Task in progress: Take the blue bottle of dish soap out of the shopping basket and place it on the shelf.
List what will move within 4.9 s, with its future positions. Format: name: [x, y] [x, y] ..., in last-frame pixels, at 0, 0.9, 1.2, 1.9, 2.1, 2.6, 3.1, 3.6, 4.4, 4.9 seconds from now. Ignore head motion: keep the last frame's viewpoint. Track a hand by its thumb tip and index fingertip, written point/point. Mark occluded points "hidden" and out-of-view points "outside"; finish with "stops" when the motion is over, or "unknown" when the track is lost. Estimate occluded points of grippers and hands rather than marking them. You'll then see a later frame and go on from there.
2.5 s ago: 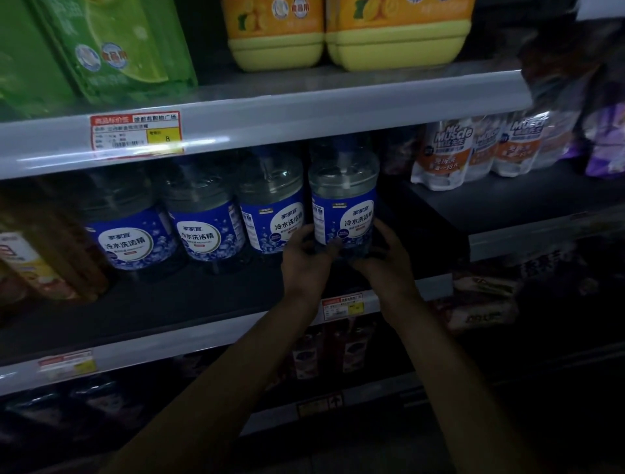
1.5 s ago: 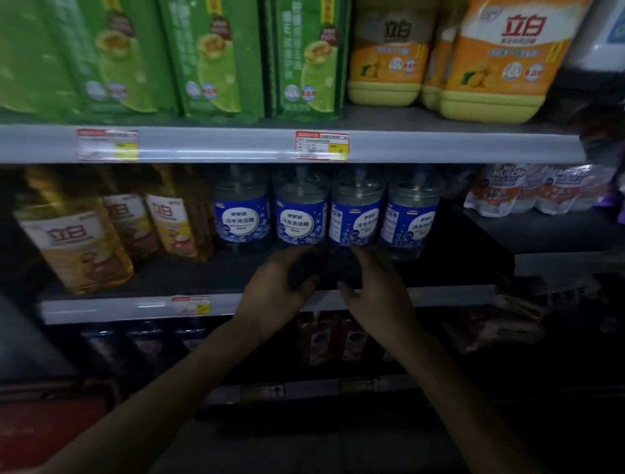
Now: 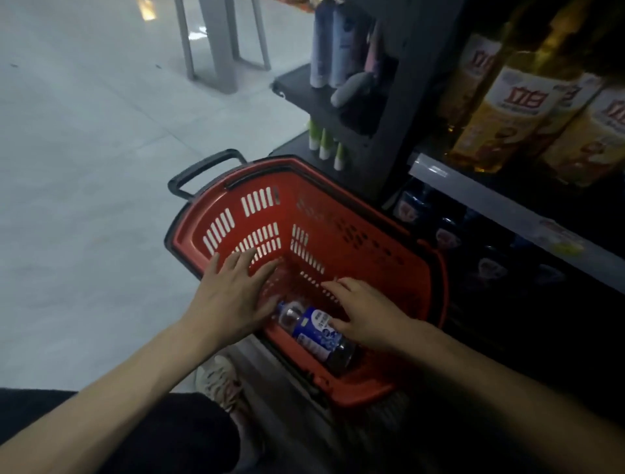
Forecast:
clear dish soap bottle with blue label: [318, 335] [306, 327] [298, 306] [375, 238] [406, 222] [436, 261] [502, 281] [558, 264] outside outside
left hand: [281, 297]/[275, 263] [271, 286]/[264, 261] [269, 287]/[260, 263] [344, 276]/[330, 246] [406, 267]/[404, 230] [459, 301]/[444, 273] [507, 325]/[498, 285] [544, 318]/[551, 274] outside outside
right hand: [329, 317]/[326, 278] [293, 348]/[310, 306] [297, 335]/[313, 282] [339, 255]/[378, 196] [369, 224]/[409, 176] [475, 243]/[468, 230] [525, 324]/[506, 283] [568, 321]/[596, 262] outside outside

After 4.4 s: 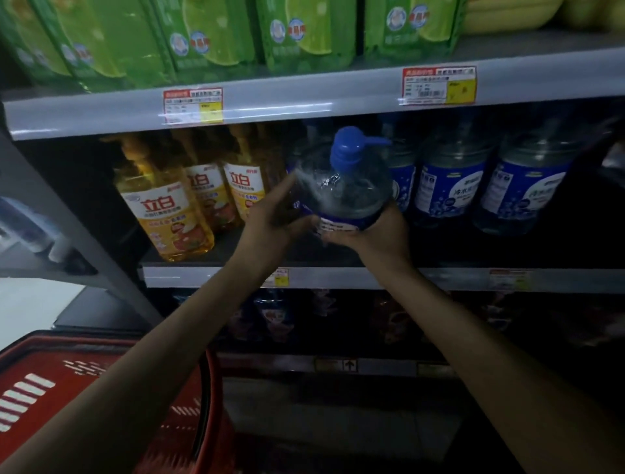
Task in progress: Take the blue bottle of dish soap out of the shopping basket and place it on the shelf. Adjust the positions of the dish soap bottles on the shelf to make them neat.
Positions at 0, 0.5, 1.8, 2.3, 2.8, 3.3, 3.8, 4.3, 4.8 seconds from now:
clear dish soap bottle with blue label: [344, 193] [345, 201] [343, 209] stops
red shopping basket: [98, 410] [98, 410] [98, 410] outside outside outside outside stops
yellow dish soap pump bottle: [166, 210] [166, 210] [166, 210] [166, 210] [166, 210] [166, 210] [166, 210] [172, 208] [185, 207]
left hand: [314, 221]/[309, 177] [324, 214]/[308, 202] [184, 385]/[189, 320] outside/[169, 446] outside outside [45, 429]/[31, 373] [151, 250]/[143, 241] [155, 229]/[144, 207]
right hand: [318, 234]/[354, 192] [329, 230]/[364, 191] [236, 345]/[244, 290] [206, 457]/[190, 424] [128, 466]/[102, 428] [93, 439]/[56, 397] [97, 376]/[87, 312] [172, 253]/[181, 230] [171, 237]/[194, 201]

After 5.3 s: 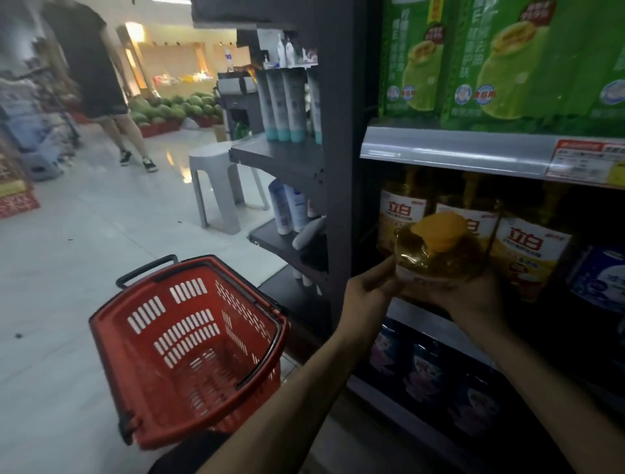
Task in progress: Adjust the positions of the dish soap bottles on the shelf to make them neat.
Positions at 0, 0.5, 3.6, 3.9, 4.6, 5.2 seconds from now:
yellow dish soap pump bottle: [435, 256] [471, 286] hidden outside outside [477, 319]
left hand: [401, 282]/[405, 258] [401, 300]/[416, 274] [538, 283]/[489, 259] [542, 283]/[490, 261] [550, 306]/[550, 312] [492, 330]/[459, 294]

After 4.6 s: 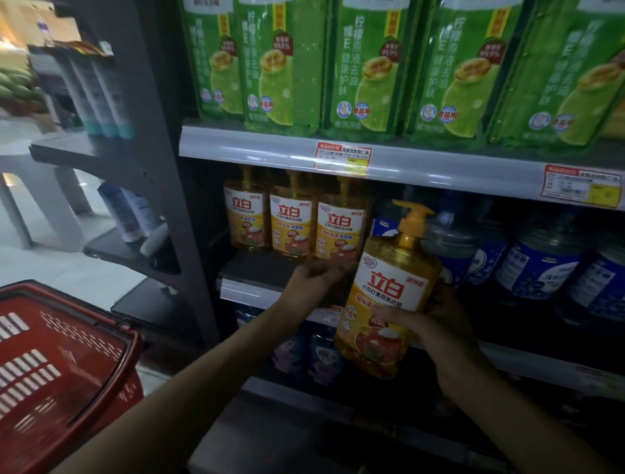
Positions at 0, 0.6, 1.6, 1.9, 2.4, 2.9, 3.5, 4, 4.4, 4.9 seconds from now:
yellow dish soap pump bottle: [385, 301] [290, 286] [246, 223] [246, 224] [231, 223] stops
left hand: [343, 266]/[346, 271] [297, 292]/[280, 270] [250, 232]/[229, 215] [247, 237]/[232, 222] [235, 243]/[226, 231] [237, 249]/[225, 235] [294, 256]/[288, 231] [307, 252]/[283, 225] [312, 260]/[302, 235] [339, 255]/[329, 232]
right hand: [374, 318]/[393, 285] [276, 307]/[308, 261] [242, 240]/[267, 215] [252, 262]/[265, 227] [240, 262]/[256, 229] [244, 267]/[261, 235] [325, 269]/[352, 246] [319, 275]/[344, 243] [326, 276]/[346, 240] [354, 274]/[371, 229]

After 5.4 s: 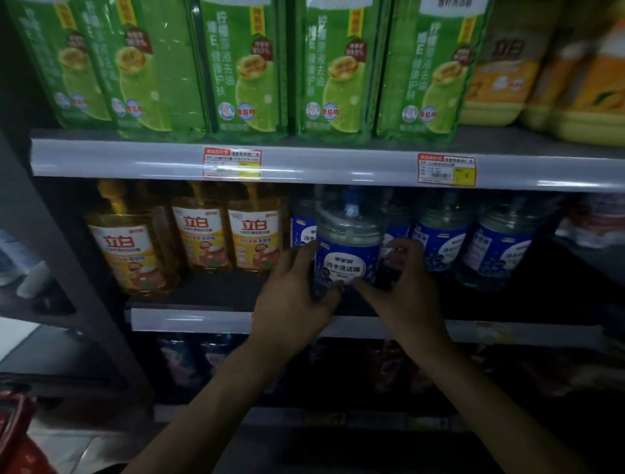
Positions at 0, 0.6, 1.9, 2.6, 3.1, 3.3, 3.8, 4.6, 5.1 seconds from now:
clear dish soap bottle with blue label: [348, 251] [348, 248] [316, 248] stops
left hand: [339, 284]/[320, 236] [342, 271]/[326, 246] [312, 272]/[295, 240] [308, 281]/[295, 255] [306, 296]/[295, 265] [315, 307]/[306, 269] [387, 307]/[377, 271] [382, 257]/[357, 233] [394, 259]/[365, 233]
right hand: [354, 281]/[387, 247] [338, 278]/[365, 245] [311, 283]/[336, 250] [310, 288]/[331, 256] [326, 300]/[349, 257] [346, 304]/[367, 257] [392, 300]/[409, 273] [397, 279]/[396, 241] [413, 282]/[405, 246]

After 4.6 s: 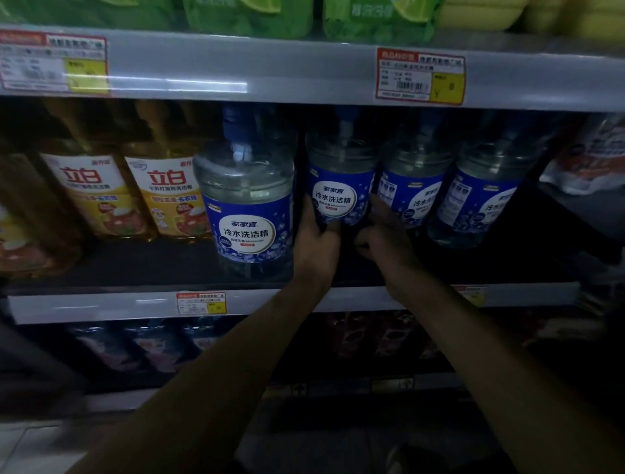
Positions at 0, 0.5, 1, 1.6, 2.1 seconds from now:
clear dish soap bottle with blue label: [339, 186] [343, 187] [361, 210] [373, 212] [449, 222]
left hand: [340, 215]/[311, 186] [353, 218]/[318, 185] [348, 248]/[325, 213] [372, 237]/[344, 199] [437, 251]/[389, 210]
right hand: [358, 242]/[358, 194] [377, 245]/[370, 200] [362, 252]/[376, 205] [350, 259]/[385, 206] [409, 258]/[467, 198]

